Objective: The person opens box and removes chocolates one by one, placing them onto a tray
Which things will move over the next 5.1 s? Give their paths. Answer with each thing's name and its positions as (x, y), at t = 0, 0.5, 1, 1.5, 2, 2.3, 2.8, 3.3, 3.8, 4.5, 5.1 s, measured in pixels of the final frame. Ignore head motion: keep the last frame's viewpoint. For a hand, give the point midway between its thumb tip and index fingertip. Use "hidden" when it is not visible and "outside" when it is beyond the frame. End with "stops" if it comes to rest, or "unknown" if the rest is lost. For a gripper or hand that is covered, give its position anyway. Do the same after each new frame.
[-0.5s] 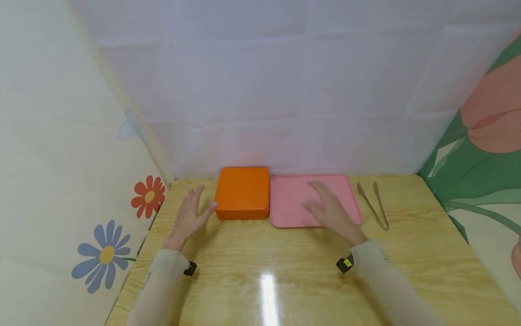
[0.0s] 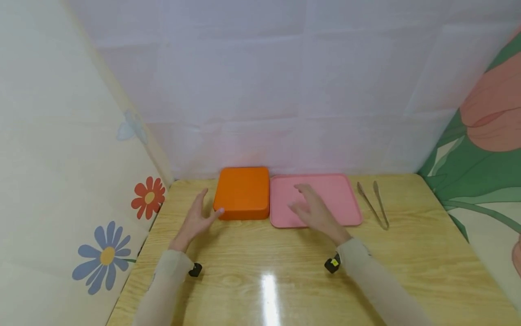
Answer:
left hand: (206, 199) (210, 204) (212, 206) (215, 204) (217, 205) (217, 204) stops
right hand: (282, 194) (273, 192) (266, 192) (261, 192) (257, 195) (255, 197) (255, 197) (255, 198) (254, 202) (256, 203) (255, 193)

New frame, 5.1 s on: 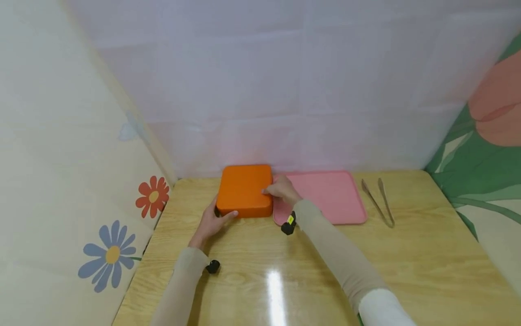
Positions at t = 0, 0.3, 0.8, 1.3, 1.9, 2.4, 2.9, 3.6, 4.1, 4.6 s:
orange square box lid: (245, 187) (244, 186) (243, 186) (242, 185) (241, 186) (243, 191) (242, 196) (241, 205) (242, 214) (240, 223)
left hand: (222, 200) (221, 200) (222, 201) (215, 195) (209, 192) (209, 193) (206, 194) (204, 203) (204, 210) (202, 219)

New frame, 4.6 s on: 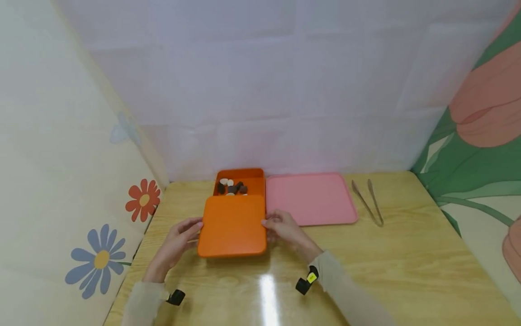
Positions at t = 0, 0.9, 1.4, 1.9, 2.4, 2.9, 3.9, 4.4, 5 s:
orange square box lid: (233, 225) (231, 240) (234, 246) stops
left hand: (195, 221) (194, 233) (197, 241) (199, 245) (199, 245) (200, 245) (203, 232) (205, 217) (207, 203)
right hand: (254, 221) (253, 237) (253, 241) (251, 246) (251, 246) (253, 249) (253, 244) (256, 242) (264, 236)

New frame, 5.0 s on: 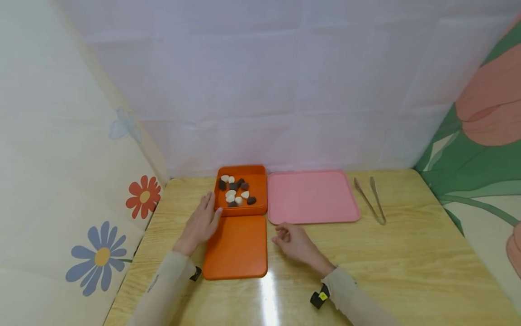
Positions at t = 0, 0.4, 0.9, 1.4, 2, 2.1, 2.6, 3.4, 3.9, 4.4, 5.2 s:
metal tongs: (372, 200) (372, 200) (372, 200) (372, 200) (372, 200) (372, 200) (369, 196) (368, 195) (363, 190) (353, 182) (325, 175)
left hand: (208, 200) (211, 197) (218, 202) unknown
right hand: (265, 234) (278, 226) (302, 216) (329, 202) (352, 194) (356, 193) (362, 199) (362, 199) (356, 193) (347, 188) (317, 179)

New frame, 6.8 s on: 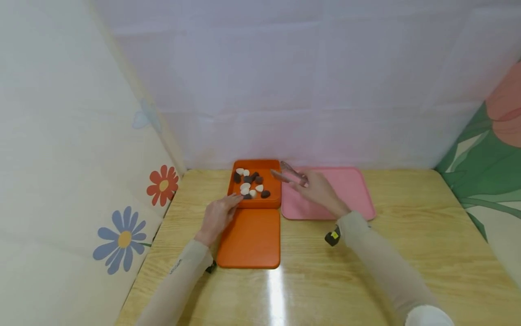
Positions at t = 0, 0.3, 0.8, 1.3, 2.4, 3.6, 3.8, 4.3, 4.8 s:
metal tongs: (292, 176) (286, 176) (277, 181) (271, 184) (267, 184) (269, 179) (274, 176) (282, 171) (288, 170)
white heart-shaped chocolate: (260, 187) (260, 187) (260, 187) (260, 187) (261, 187) (262, 181) (266, 178) (272, 172) (280, 170)
right hand: (283, 179) (276, 178) (270, 185) (267, 187) (262, 192) (264, 187) (268, 184) (274, 175) (280, 174)

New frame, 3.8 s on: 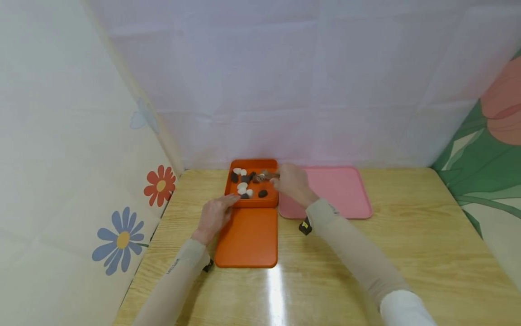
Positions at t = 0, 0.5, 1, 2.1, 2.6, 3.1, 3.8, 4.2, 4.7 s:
metal tongs: (270, 176) (278, 170) (285, 169) (296, 174) (296, 175) (295, 174) (288, 172) (281, 175) (272, 182)
white heart-shaped chocolate: (263, 177) (269, 171) (276, 169) (288, 174) (289, 174) (289, 175) (289, 175) (289, 175) hidden
right hand: (265, 183) (270, 175) (277, 173) (290, 181) (293, 181) (289, 177) (281, 177) (274, 179) (266, 187)

